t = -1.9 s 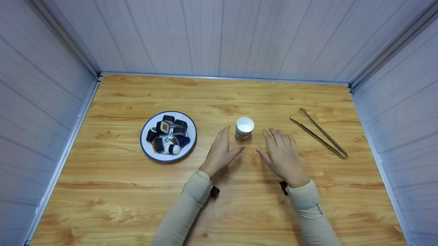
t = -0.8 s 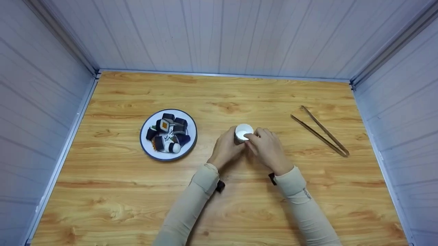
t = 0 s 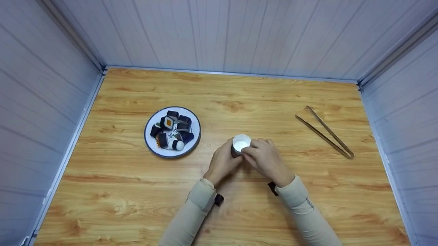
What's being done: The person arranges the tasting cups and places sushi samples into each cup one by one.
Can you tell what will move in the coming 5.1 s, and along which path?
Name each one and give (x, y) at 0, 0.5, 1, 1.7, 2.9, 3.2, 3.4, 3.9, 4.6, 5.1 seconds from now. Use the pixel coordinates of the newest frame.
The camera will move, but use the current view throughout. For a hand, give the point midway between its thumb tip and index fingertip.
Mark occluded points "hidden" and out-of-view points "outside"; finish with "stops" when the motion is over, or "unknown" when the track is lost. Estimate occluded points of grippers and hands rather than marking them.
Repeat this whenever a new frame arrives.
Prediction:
white patterned paper cup: (242, 143) (243, 123) (231, 101) stops
white patterned paper cup: hidden (241, 145) (242, 145) (242, 145) (241, 144) (242, 143) (246, 135) (255, 105) (252, 102) (252, 102)
right hand: (241, 152) (243, 129) (232, 105) (240, 114) (241, 154) (242, 152) (246, 144) (254, 112) (250, 106) (256, 129)

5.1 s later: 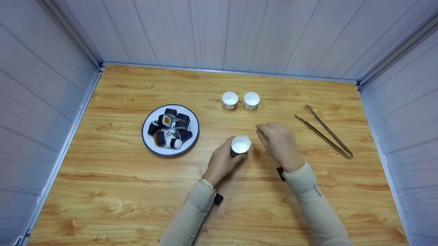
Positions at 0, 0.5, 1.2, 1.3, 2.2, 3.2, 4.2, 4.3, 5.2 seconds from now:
green paper cup: (241, 144) (241, 144) (241, 143) (241, 143) (263, 116) (274, 103) stops
right hand: (255, 128) (248, 150) (240, 153) (240, 153) (261, 126) (272, 107) (239, 153) stops

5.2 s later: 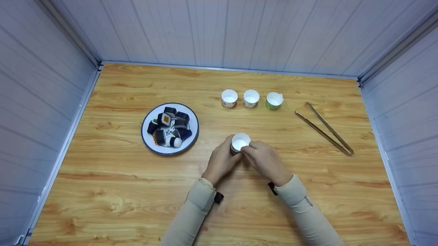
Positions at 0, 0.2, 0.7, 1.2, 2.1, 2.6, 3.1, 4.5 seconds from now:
white patterned paper cup: (241, 141) (245, 135) (295, 97) (291, 101) stops
orange patterned paper cup: hidden (238, 146) (240, 143) (240, 143) (240, 143) (239, 143) (240, 143) (236, 117)
right hand: (240, 151) (245, 146) (291, 105) (288, 106) (262, 132) (241, 150) (241, 151) (238, 125)

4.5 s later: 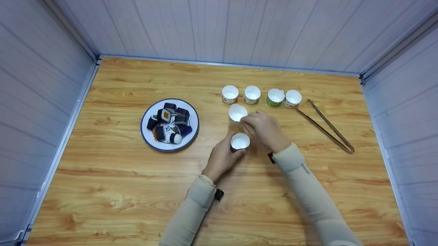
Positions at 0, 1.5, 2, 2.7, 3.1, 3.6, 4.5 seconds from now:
orange patterned paper cup: (237, 113) (228, 112) stops
green paper cup: (240, 141) (240, 141) (240, 141) (242, 139) (254, 120) (252, 114) (250, 115)
right hand: (239, 122) (243, 146) (243, 148) (245, 147) (254, 129) (253, 120) (244, 145)

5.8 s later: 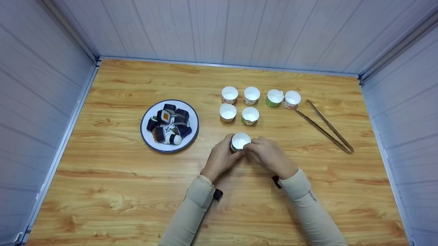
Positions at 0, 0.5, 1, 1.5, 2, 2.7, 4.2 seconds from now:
green paper cup: (241, 141) (271, 119) stops
pink patterned paper cup: (238, 146) (240, 144) (240, 143) (239, 144) (240, 143) (239, 143) (294, 117)
right hand: (243, 149) (270, 128) (274, 124) (273, 124) (250, 142) (242, 148) (294, 123)

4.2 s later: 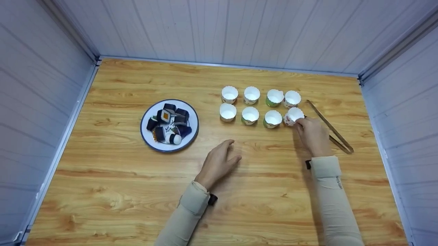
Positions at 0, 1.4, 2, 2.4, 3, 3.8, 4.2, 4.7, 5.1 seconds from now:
metal tongs: (328, 128) (328, 128) (328, 128) (326, 127) (327, 121) (272, 122) (230, 139) (204, 145) (198, 144)
left hand: (235, 147) (197, 149) (147, 144) (145, 143) (146, 139) stops
right hand: (293, 123) (298, 133) (318, 129) (325, 130) (328, 125) (273, 125) (231, 141) (209, 146) (205, 146)

